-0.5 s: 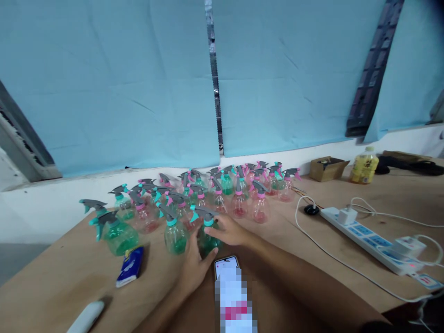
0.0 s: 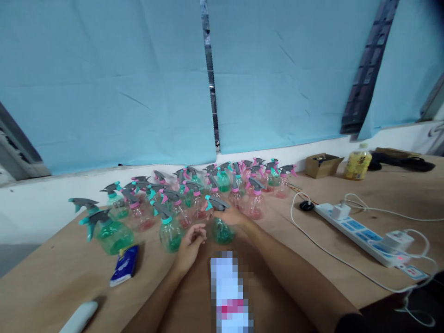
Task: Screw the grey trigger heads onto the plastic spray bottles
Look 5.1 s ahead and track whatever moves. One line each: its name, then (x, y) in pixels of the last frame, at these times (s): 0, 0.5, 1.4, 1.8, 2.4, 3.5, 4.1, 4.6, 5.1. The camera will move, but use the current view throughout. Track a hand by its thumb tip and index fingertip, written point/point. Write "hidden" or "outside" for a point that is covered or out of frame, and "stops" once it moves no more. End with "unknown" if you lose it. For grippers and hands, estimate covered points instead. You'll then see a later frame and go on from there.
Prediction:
green spray bottle with grey trigger: (223, 226) (224, 225) (224, 226) (223, 225) (223, 222) (147, 259) (148, 264) stops
green spray bottle with grey trigger: (170, 231) (170, 231) (170, 231) (170, 231) (170, 231) (170, 231) (170, 231) (172, 232) (210, 210)
left hand: (205, 234)/(205, 226) (205, 234)/(208, 232) (208, 235)/(210, 234) stops
right hand: (211, 214)/(205, 211) (217, 212)/(211, 211) (217, 211)/(208, 206) (215, 212)/(207, 207) (218, 207)/(216, 199) (132, 243)/(137, 243) (133, 250)/(145, 232) (168, 211)/(170, 210) (212, 191)/(214, 191)

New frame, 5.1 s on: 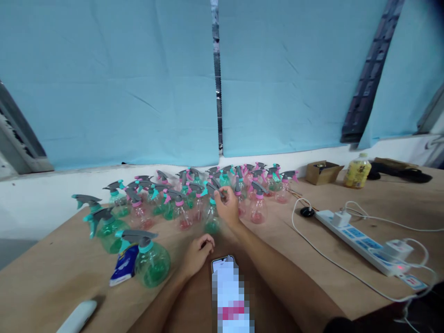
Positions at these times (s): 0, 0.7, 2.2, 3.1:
green spray bottle with grey trigger: (214, 212) (223, 224) stops
right hand: (217, 193)/(218, 193) (218, 208)/(214, 210) (217, 211)/(210, 210) (214, 210)/(209, 205)

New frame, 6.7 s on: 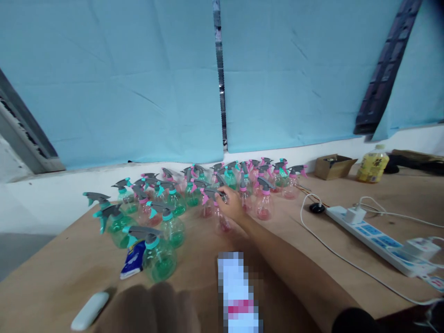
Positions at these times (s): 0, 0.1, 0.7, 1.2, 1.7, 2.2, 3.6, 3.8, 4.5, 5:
pink spray bottle with grey trigger: (222, 214) (226, 214) (227, 221) (229, 222) (229, 220) (230, 220) (213, 219) (209, 217) (196, 215) (192, 214)
right hand: (218, 196)/(217, 195) (219, 197)/(220, 196) (219, 211)/(214, 211) (222, 212)/(217, 212) (223, 210)/(218, 208) (223, 211)/(219, 208) (211, 213)/(208, 205) (209, 216)/(208, 204) (206, 212)/(200, 209) (206, 183)/(202, 191)

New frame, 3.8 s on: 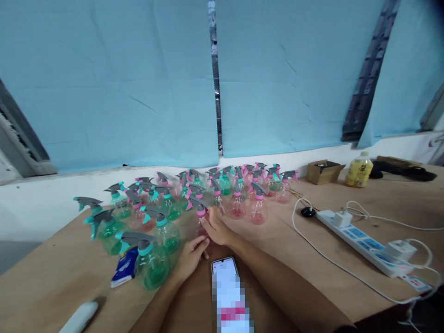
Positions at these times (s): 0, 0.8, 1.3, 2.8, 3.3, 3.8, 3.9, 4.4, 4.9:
pink spray bottle with grey trigger: (203, 222) (191, 220) (186, 219) stops
pink spray bottle with grey trigger: (199, 195) (199, 195) (199, 195) (222, 216) (224, 222) (224, 228) stops
left hand: (209, 239)/(213, 240) (207, 237)/(204, 227) (204, 234)/(197, 221) (203, 235)/(198, 223) (205, 237)/(207, 231) (206, 238)/(209, 242) (207, 238)/(209, 243) (208, 240)/(211, 244) (210, 241)/(212, 246)
right hand: (204, 220)/(203, 208) (200, 217)/(195, 213) (201, 188)/(197, 196) (220, 201)/(218, 197) (215, 205)/(213, 197) (213, 218)/(204, 212) (215, 218)/(205, 214) stops

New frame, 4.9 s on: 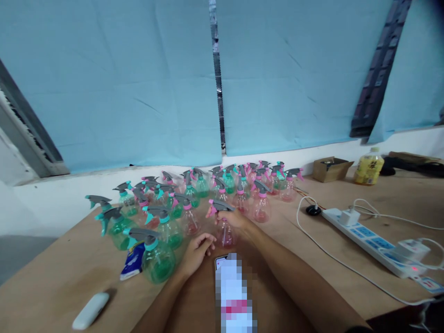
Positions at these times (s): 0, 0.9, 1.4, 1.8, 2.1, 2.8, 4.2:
pink spray bottle with grey trigger: (226, 228) (225, 229) (224, 228) (222, 221) (215, 217) (209, 211) (204, 206)
left hand: (213, 238)/(216, 244) (214, 239)/(217, 245) (215, 239)/(217, 245) (214, 238)/(219, 240) (215, 238)/(219, 233) (214, 239)/(216, 231) (215, 240)/(219, 238)
right hand: (219, 217)/(210, 214) (218, 217)/(212, 217) (217, 216)/(210, 213) (218, 214)/(214, 211) (214, 214)/(217, 202) (215, 220)/(214, 210) (221, 204)/(217, 189)

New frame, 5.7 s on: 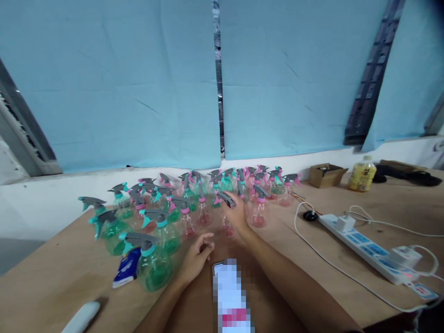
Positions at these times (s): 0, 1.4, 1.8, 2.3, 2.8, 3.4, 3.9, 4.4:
pink spray bottle with grey trigger: (228, 217) (227, 229) (227, 229) (227, 229) (227, 229) (226, 221) (223, 213) (224, 211)
left hand: (213, 244)/(214, 237) (211, 239)/(207, 254) (213, 243)/(208, 257) (214, 244)/(211, 257) stops
right hand: (223, 202)/(223, 193) (219, 217)/(211, 213) (220, 218)/(211, 213) (220, 217)/(211, 212) (220, 217)/(210, 213) (220, 212)/(223, 196) (215, 216)/(227, 201) (220, 222)/(226, 202)

